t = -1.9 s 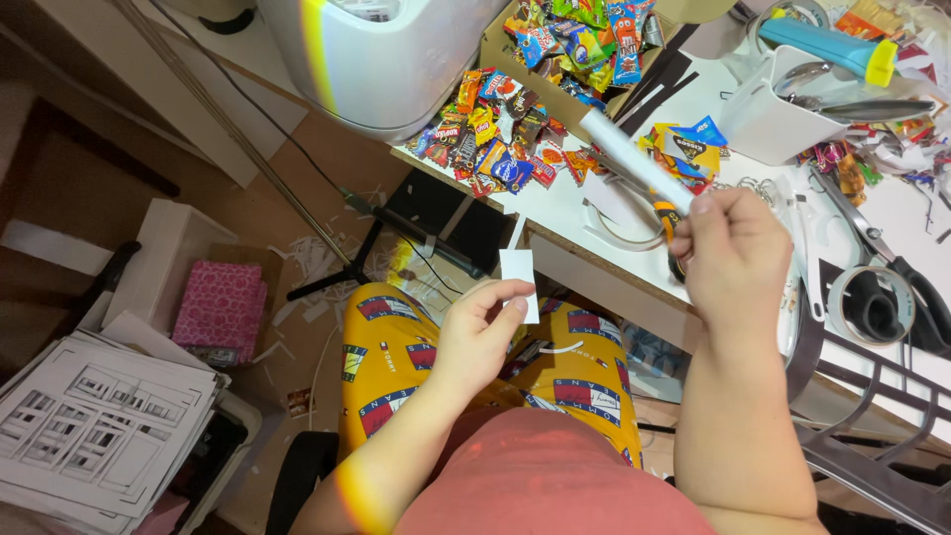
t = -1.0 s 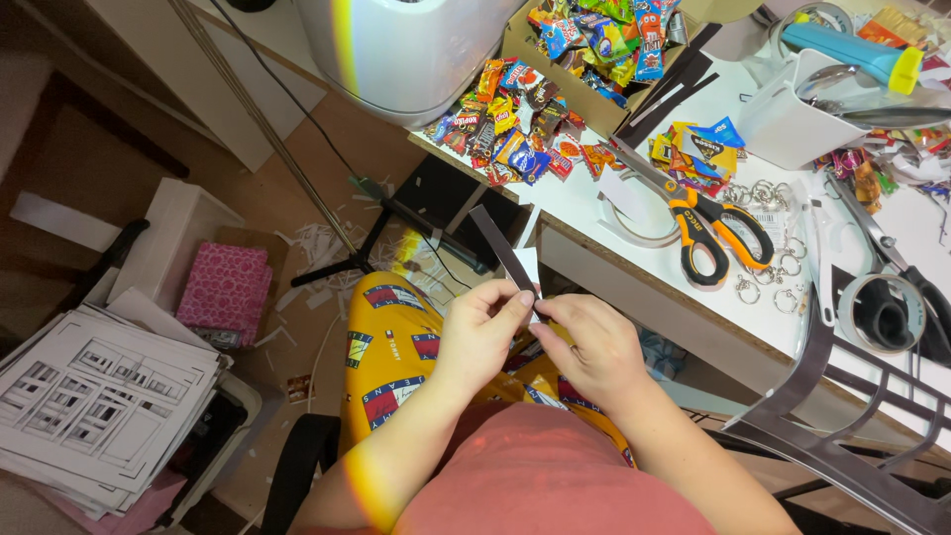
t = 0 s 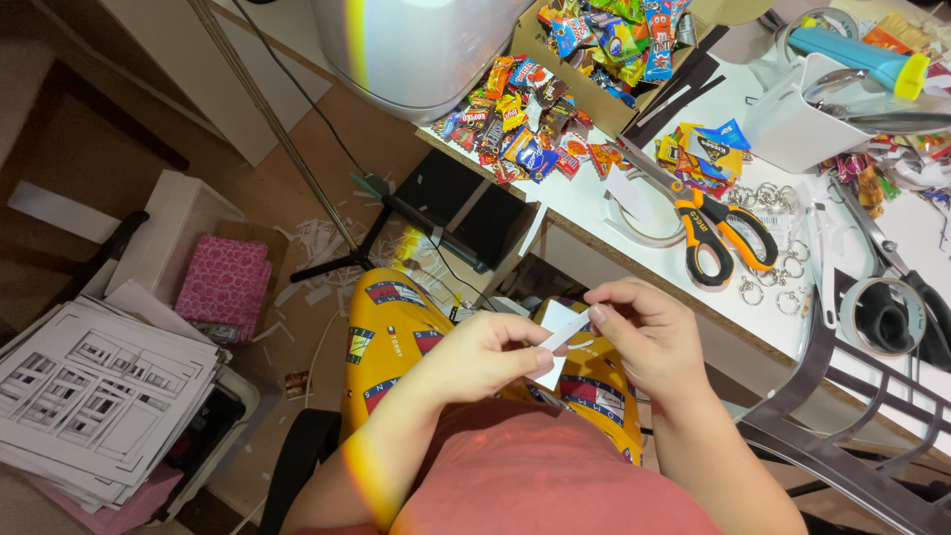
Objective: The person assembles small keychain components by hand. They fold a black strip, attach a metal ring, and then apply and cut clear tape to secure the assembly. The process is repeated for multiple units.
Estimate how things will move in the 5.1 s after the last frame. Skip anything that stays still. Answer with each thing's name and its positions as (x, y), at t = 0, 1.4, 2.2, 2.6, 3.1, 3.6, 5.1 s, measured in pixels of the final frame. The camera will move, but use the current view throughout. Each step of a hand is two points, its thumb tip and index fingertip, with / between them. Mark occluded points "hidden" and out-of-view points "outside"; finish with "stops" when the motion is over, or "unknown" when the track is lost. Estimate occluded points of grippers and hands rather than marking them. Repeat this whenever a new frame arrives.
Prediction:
black strip with white backing: (565, 333) (593, 299) (556, 276) (577, 302) (585, 303) (590, 298) (583, 302)
small white card: (554, 342) (538, 304) (546, 317) (558, 337) (560, 341) (562, 340) (552, 339)
left hand: (549, 362)/(560, 353) (533, 323)/(547, 303) (546, 340)/(543, 287) (548, 354)/(557, 302) (547, 354)/(556, 308) (545, 353)/(556, 308) (536, 347)/(552, 296)
right hand: (594, 308)/(590, 297) (647, 308)/(655, 308) (562, 333)/(547, 330) (587, 303)/(591, 265) (585, 303)/(598, 277) (589, 299)/(604, 269) (571, 316)/(592, 279)

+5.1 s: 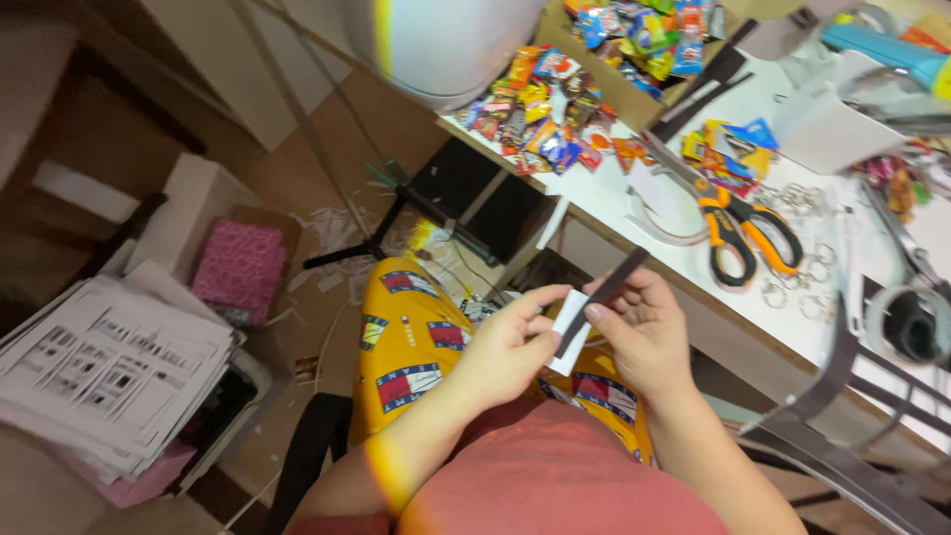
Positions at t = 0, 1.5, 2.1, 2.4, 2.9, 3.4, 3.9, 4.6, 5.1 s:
black strip with white backing: (602, 296) (577, 281) (549, 246) (520, 217) (554, 212) (604, 183) (591, 180) (569, 223) (577, 249)
small white card: (569, 331) (555, 311) (530, 286) (502, 260) (521, 257) (559, 230) (558, 219) (548, 252) (549, 270)
orange and black scissors: (721, 208) (717, 207) (687, 261) (625, 327) (628, 316) (642, 284) (644, 285) (717, 213) (721, 214)
left hand: (553, 338)/(570, 288) (549, 308)/(554, 311) (523, 281)/(530, 286) (492, 259)/(500, 262) (517, 258)/(523, 258) (556, 206)/(565, 213) (552, 192)/(561, 200) (542, 245)/(553, 237) (545, 263)/(549, 253)
right hand: (589, 310)/(612, 273) (755, 241)/(747, 209) (689, 310)/(696, 250) (648, 363)/(628, 319) (645, 343)/(627, 306) (641, 329)/(644, 295) (636, 327)/(644, 297) (731, 257)/(734, 217) (695, 256)/(695, 237)

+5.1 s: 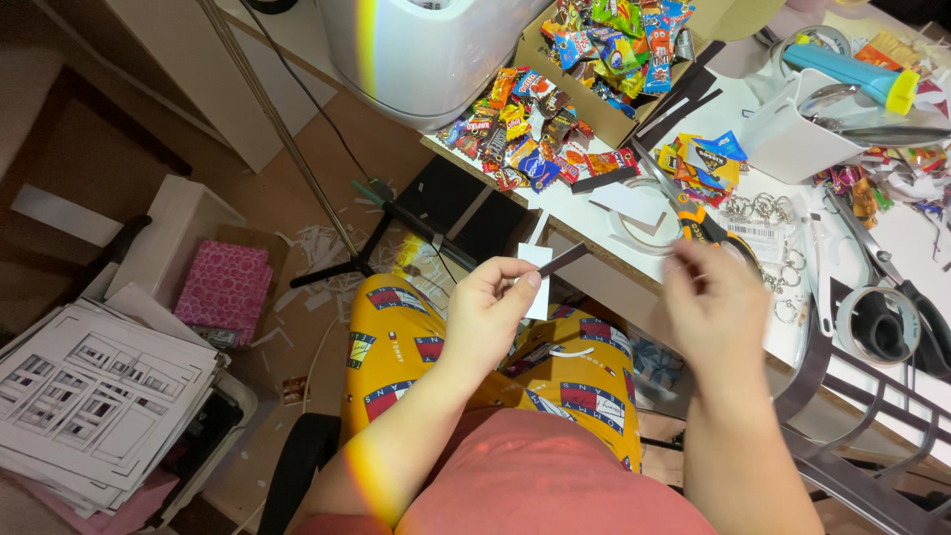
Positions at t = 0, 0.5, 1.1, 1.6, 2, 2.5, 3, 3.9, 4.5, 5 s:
black strip with white backing: (562, 262) (576, 293) (560, 298) (540, 286) (534, 284) (542, 301) (539, 299) (529, 304) (527, 306) (533, 312)
small white card: (535, 282) (551, 325) (547, 325) (597, 235) (619, 188) stops
left hand: (531, 275)/(535, 266) (552, 314)/(560, 310) (552, 323)/(554, 324) (535, 312)/(534, 313) (537, 313)/(526, 287) (540, 319)/(533, 297) (530, 310)/(537, 284) (521, 315)/(526, 264) (522, 317)/(528, 272) (523, 319)/(513, 259)
right hand: (675, 265)/(673, 246) (578, 297)/(582, 302) (571, 301)/(562, 294) (614, 236)/(614, 222) (646, 189)/(650, 178) (553, 301)/(551, 274) (548, 303)/(542, 288) (534, 310)/(536, 303) (537, 311)/(539, 310) (548, 315)/(544, 305)

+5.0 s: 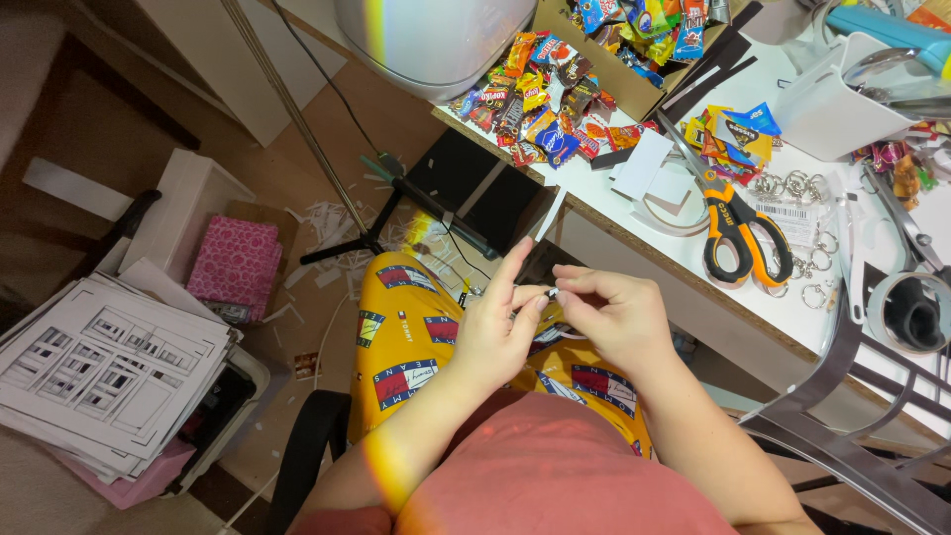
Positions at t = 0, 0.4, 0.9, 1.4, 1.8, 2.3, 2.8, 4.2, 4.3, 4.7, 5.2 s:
black strip with white backing: (547, 294) (549, 291) (550, 290) (544, 285) (561, 273) (550, 291) (547, 297) (535, 278) (543, 280) (546, 289) (541, 294)
left hand: (537, 301)/(527, 239) (542, 303)/(540, 247) (544, 304)/(544, 250) (535, 295)/(525, 237) (543, 293)/(542, 244) (544, 303)/(553, 260) (536, 305)/(533, 249) (517, 290)/(525, 269) (526, 294)/(532, 273) (535, 295)/(542, 282) (534, 301)/(542, 289)
right hand: (562, 297)/(558, 287) (558, 296)/(560, 283) (561, 295)/(564, 289) (565, 295)/(559, 274) (562, 283)/(564, 276) (563, 291)/(563, 294) (569, 290)/(571, 299) (558, 289)/(569, 256) (556, 290)/(563, 257) (546, 294)/(545, 274) (552, 287)/(544, 279)

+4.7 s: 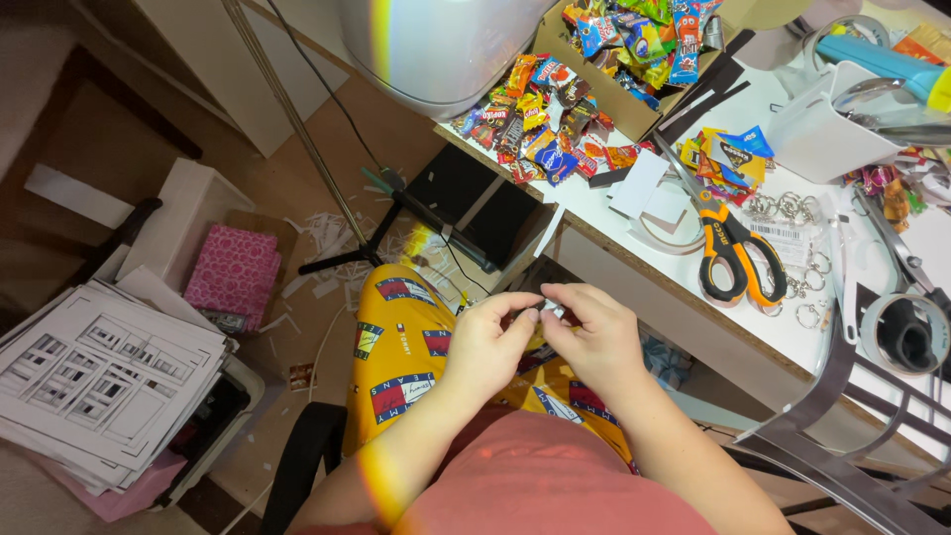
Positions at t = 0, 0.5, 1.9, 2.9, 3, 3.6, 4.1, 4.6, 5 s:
black strip with white backing: (544, 306) (539, 310) (542, 304) (535, 319) (535, 319) (532, 321) (531, 321) (534, 321) (541, 319)
right hand: (544, 311)/(544, 291) (550, 304)/(542, 296) (565, 308)/(558, 282) (557, 310)/(543, 311) (558, 310)/(541, 310) (543, 313)/(540, 312) (552, 308)/(539, 309) (560, 312)/(541, 312) (571, 317)/(546, 310)

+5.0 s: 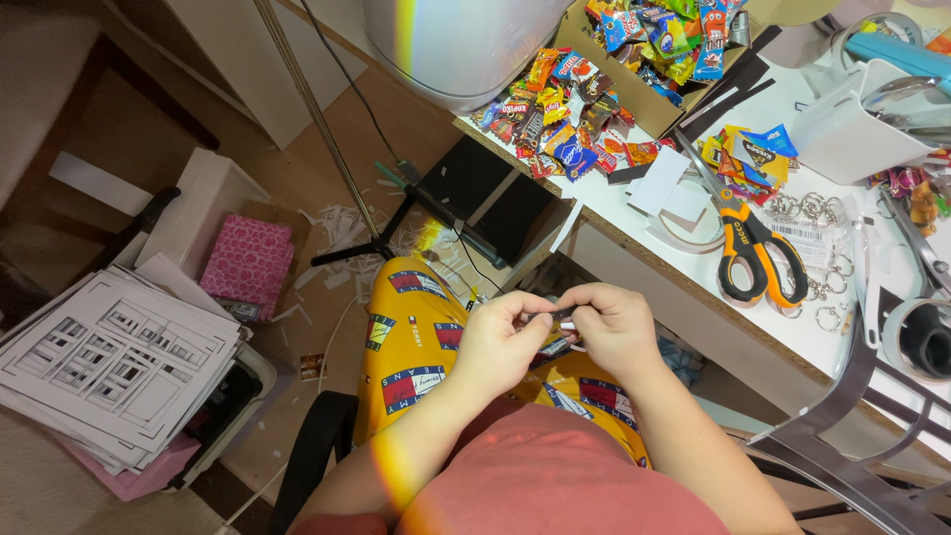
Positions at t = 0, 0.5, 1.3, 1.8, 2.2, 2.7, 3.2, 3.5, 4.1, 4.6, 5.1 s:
black strip with white backing: (554, 315) (551, 301) (555, 306) (553, 303) (542, 274) (522, 233) (557, 262) (526, 242) (546, 258) (556, 266) (567, 266)
thin whitish tape roll: (689, 215) (689, 215) (689, 215) (689, 215) (689, 215) (689, 215) (689, 215) (689, 215) (688, 212) (708, 200) (654, 249)
left hand: (547, 318)/(556, 307) (539, 308)/(546, 297) (537, 316)/(546, 304) (535, 312)/(543, 300) (524, 289)/(530, 274) (518, 252)/(515, 242) (550, 277)/(548, 265) (517, 257)/(514, 250) (530, 268)/(532, 257) (541, 282)/(544, 270) (547, 292)/(564, 277)
right hand: (584, 313)/(559, 306) (566, 300)/(563, 285) (575, 299)/(564, 303) (571, 304)/(564, 298) (570, 304)/(559, 290) (527, 366)/(518, 324) (532, 409)/(523, 311) (536, 327)/(530, 303) (656, 246)/(668, 226) (725, 221)/(730, 195) (623, 282)/(627, 275)

